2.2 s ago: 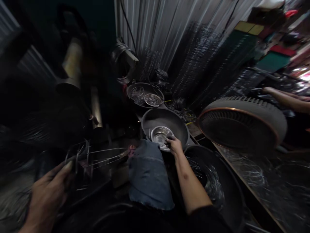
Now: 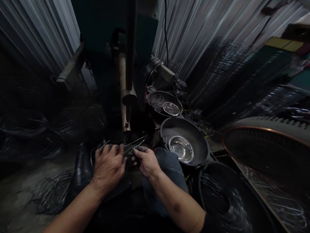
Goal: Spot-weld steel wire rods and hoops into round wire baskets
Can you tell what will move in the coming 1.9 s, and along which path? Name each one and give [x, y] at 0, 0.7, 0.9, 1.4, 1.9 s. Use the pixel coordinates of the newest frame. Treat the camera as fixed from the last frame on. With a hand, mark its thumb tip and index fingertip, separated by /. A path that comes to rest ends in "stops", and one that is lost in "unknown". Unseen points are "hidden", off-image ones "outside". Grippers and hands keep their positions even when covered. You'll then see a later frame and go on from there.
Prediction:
round wire basket with hoop handle: [118, 153] [115, 141] [114, 141] [114, 143] [109, 146]
left hand: [123, 155]/[123, 144] [121, 135]/[120, 131] [120, 133]/[120, 130] [121, 132]/[119, 131] [119, 127]/[117, 127]
right hand: [133, 150]/[134, 150] [127, 130]/[130, 130] [127, 128]/[129, 129] [125, 136]/[125, 133] [110, 159]/[109, 158]

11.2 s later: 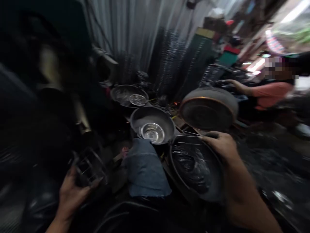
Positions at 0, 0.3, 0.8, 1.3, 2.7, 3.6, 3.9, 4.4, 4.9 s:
round wire basket: [90, 168] [76, 165] [71, 151] [69, 147] [71, 141] [72, 139] [71, 143] [66, 141] [66, 139]
bent steel wire hoop: [190, 139] [125, 132] [97, 130] [93, 128] [94, 122] [95, 124] [99, 125] [88, 127] [88, 125]
left hand: [95, 176]/[78, 159] [84, 174]/[59, 156] [78, 158]/[54, 139] [76, 153]/[53, 134] [75, 147]/[55, 129] [76, 147]/[56, 129] [75, 149]/[54, 131] [74, 148]/[52, 131] [72, 145]/[52, 129]
right hand: [197, 136]/[200, 136] [131, 127]/[134, 125] [101, 125]/[107, 123] [99, 120]/[104, 119] [96, 115]/[103, 114] [99, 116]/[106, 117] [111, 111]/[115, 112] [90, 124]/[98, 125] [92, 120]/[98, 121]

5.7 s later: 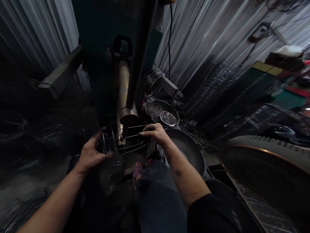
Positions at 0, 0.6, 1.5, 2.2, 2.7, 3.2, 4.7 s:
round wire basket: [112, 144] [114, 146] [107, 151] [112, 147] [114, 147] [114, 146] [102, 211]
bent steel wire hoop: [135, 137] [135, 139] [132, 142] [134, 139] [135, 138] [135, 138] [134, 181]
left hand: [114, 151]/[105, 129] [116, 154]/[107, 131] [110, 158]/[98, 135] [112, 154]/[103, 131] [115, 153]/[105, 130] [116, 152]/[106, 130] [100, 200]/[100, 196]
right hand: [140, 133]/[143, 134] [140, 135]/[143, 136] [140, 142]/[143, 143] [139, 138]/[143, 138] [140, 135]/[144, 136] [141, 134]/[144, 134] outside/[112, 229]

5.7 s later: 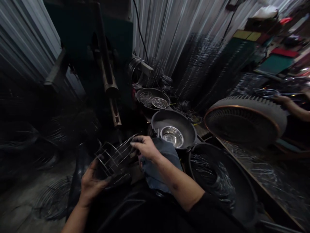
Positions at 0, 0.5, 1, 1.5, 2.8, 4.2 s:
round wire basket: [110, 161] [110, 159] [114, 147] [114, 137] [111, 125] [107, 125]
bent steel wire hoop: [129, 146] [127, 140] [133, 131] [131, 122] [126, 111] [122, 110]
right hand: [129, 142]/[130, 142] [121, 146]/[122, 141] [126, 131]/[128, 130] [127, 120]/[130, 121] [121, 107]/[124, 112] [120, 106]/[124, 111]

